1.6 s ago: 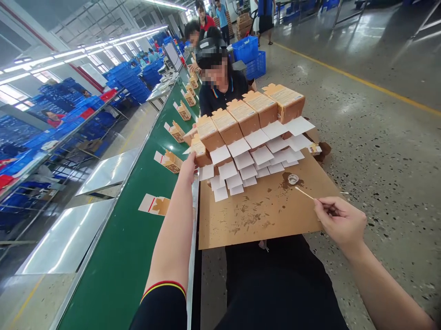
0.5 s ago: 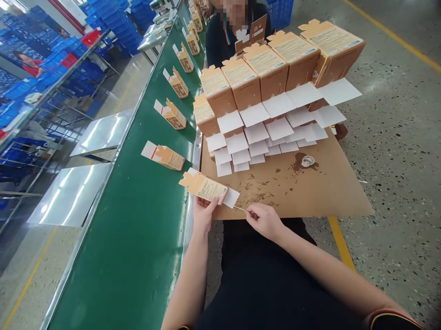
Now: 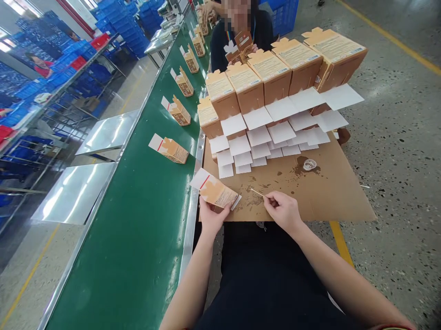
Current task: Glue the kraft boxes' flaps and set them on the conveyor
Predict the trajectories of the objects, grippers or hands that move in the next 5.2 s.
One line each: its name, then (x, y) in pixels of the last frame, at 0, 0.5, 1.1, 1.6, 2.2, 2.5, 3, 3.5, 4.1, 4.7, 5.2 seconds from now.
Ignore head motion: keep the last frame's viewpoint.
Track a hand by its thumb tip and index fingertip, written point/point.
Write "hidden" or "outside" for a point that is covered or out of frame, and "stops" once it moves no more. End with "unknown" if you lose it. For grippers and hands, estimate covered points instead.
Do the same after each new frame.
cotton swab: (258, 192) (270, 198) (311, 187) (316, 178) (325, 165) (331, 168) (318, 168) (250, 210) (251, 205) (267, 196) (275, 192)
kraft box: (219, 192) (215, 196) (185, 99) stops
kraft box: (209, 117) (209, 117) (209, 117) (209, 120) (201, 153) (198, 160) (189, 198) (210, 195) (213, 198) (226, 207) (161, 199)
left hand: (230, 203)/(211, 192) (224, 203)/(209, 196) (173, 204)/(153, 206) (217, 135)/(210, 116) (165, 139)/(165, 139) (205, 153)/(190, 146) (177, 197)/(182, 189) (213, 208)/(209, 191) (219, 212)/(212, 199) (233, 219)/(223, 198) (174, 207)/(159, 196)
right hand: (265, 198)/(265, 205) (278, 202)/(279, 212) (319, 193)/(317, 198) (327, 186)/(323, 192) (332, 171)/(331, 177) (337, 173)/(337, 179) (315, 169)/(324, 178) (260, 214)/(261, 221) (258, 208)/(262, 217) (275, 200)/(275, 208) (283, 196)/(283, 203)

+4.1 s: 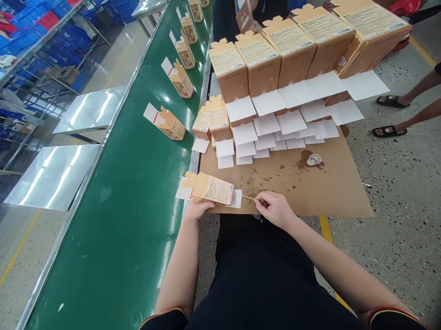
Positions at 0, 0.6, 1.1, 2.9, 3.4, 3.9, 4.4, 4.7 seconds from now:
cotton swab: (249, 197) (266, 189) (275, 185) (324, 168) (318, 162) (237, 202) (256, 191) (259, 196)
kraft box: (210, 189) (228, 199) (154, 189) (175, 78) stops
kraft box: (202, 121) (202, 121) (202, 121) hidden (202, 180) (203, 181) (219, 190) (219, 189)
left hand: (216, 203)/(209, 189) (230, 211)/(221, 189) (168, 196)/(152, 184) unknown
right hand: (256, 201)/(259, 209) (274, 193)/(273, 201) (283, 190)/(282, 197) (331, 175)/(329, 181) (321, 167)/(323, 174) (243, 204)/(245, 213) (265, 195)/(263, 203) (268, 201)/(267, 208)

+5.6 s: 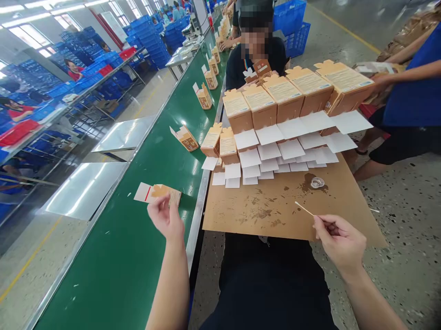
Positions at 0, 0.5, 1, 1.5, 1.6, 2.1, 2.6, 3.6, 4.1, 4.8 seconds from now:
cotton swab: (305, 209) (307, 208) (278, 212) (242, 213) (242, 214) (267, 200) (283, 207) (324, 212) (296, 219) (250, 224)
kraft box: (211, 142) (210, 142) (203, 197) (215, 194) (216, 194) (225, 199) (174, 204) (196, 130) stops
kraft box: hidden hidden hidden hidden hidden (210, 129) (210, 129) (210, 142) (209, 190) (221, 194)
left hand: (172, 199)/(161, 199) (211, 143)/(207, 147) (216, 205)/(205, 192) (229, 201)/(214, 192) (229, 201)/(214, 192) (236, 207)/(215, 197) (192, 201)/(167, 204) (209, 145)/(204, 152) (214, 198)/(208, 184) (231, 203)/(222, 194)
right hand: (313, 215)/(314, 221) (317, 216)/(314, 221) (288, 218)/(287, 226) (250, 217)/(252, 225) (250, 217)/(252, 225) (274, 206)/(273, 214) (289, 212)/(289, 221) (335, 220)/(328, 228) (306, 224)/(305, 233) (258, 227)/(260, 237)

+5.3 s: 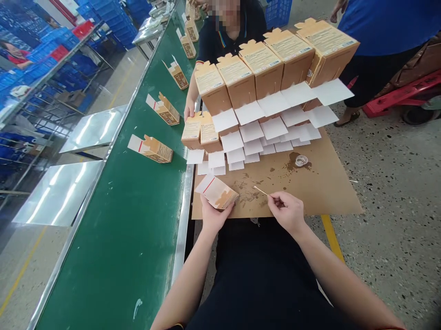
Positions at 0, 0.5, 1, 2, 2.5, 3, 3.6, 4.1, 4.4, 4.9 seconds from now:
cotton swab: (262, 192) (273, 193) (311, 171) (264, 194) (243, 201) (258, 187) (271, 193) (287, 184) (295, 185) (303, 189)
kraft box: (219, 193) (164, 198) (154, 119) stops
kraft box: (192, 131) (192, 131) (192, 131) (200, 187) (205, 185) (220, 189) (205, 191) (134, 178) stops
kraft box: hidden hidden hidden hidden (189, 132) (189, 132) (189, 132) (189, 132) (189, 132) (164, 160)
left hand: (232, 203)/(212, 191) (191, 195)/(167, 194) (152, 196)/(132, 201) (212, 191)/(202, 179) (221, 187)/(210, 180) (233, 196)/(213, 187) (216, 193)/(192, 189) (163, 194)/(136, 201) (169, 145)/(167, 145) (180, 163)/(176, 155)
right hand: (270, 197)/(268, 204) (281, 198)/(280, 204) (316, 177)/(315, 182) (274, 199)/(273, 206) (248, 203)/(251, 212) (266, 192)/(265, 199) (281, 198)/(279, 205) (297, 190)/(295, 195) (304, 190)/(303, 196) (312, 196)/(309, 202)

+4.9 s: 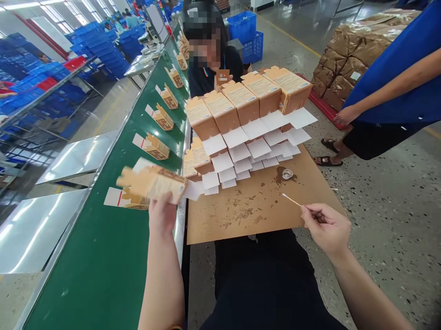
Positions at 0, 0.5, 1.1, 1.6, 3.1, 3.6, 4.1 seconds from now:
cotton swab: (292, 201) (239, 215) (238, 211) (262, 203) (309, 188) (294, 175) (289, 177)
kraft box: (157, 184) (199, 204) (203, 205) (215, 208) (143, 156) stops
kraft box: hidden (183, 155) (183, 155) (183, 155) (182, 158) (190, 215) (191, 211)
left hand: (173, 186)/(169, 177) (212, 207)/(201, 202) (218, 209)/(203, 202) (229, 215)/(208, 205) (180, 162)/(182, 163) (199, 218)/(189, 207) (204, 213)/(193, 206)
right hand: (302, 207)/(299, 213) (246, 218)/(247, 225) (245, 215)/(250, 223) (270, 208)/(271, 216) (316, 194)/(316, 199) (294, 178)/(302, 184) (291, 184)/(291, 190)

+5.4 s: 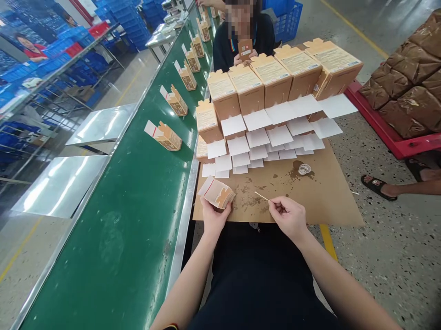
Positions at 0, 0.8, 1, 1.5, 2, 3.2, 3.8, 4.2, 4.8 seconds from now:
cotton swab: (263, 197) (304, 189) (302, 186) (313, 185) (237, 207) (264, 203) (316, 185) (316, 177) (311, 172)
kraft box: (218, 193) (138, 180) stops
kraft box: (208, 121) (208, 121) (208, 121) (188, 145) (199, 190) (193, 196) (143, 182) stops
kraft box: hidden hidden hidden (199, 126) (199, 126) (199, 126) (199, 126) (200, 127) (174, 185)
left hand: (231, 203)/(212, 196) (164, 188)/(151, 188) (185, 134)/(187, 138) (188, 154)/(193, 149) (212, 197)/(201, 190) (209, 201)/(190, 194) (173, 193)/(161, 193) (201, 127)/(196, 135) (177, 193)/(175, 189)
right hand: (271, 201)/(270, 210) (310, 195)/(309, 201) (309, 192)/(308, 197) (323, 194)/(320, 197) (245, 211)/(246, 219) (272, 207)/(272, 216) (320, 192)/(321, 197) (320, 181)/(321, 189) (314, 177)/(318, 182)

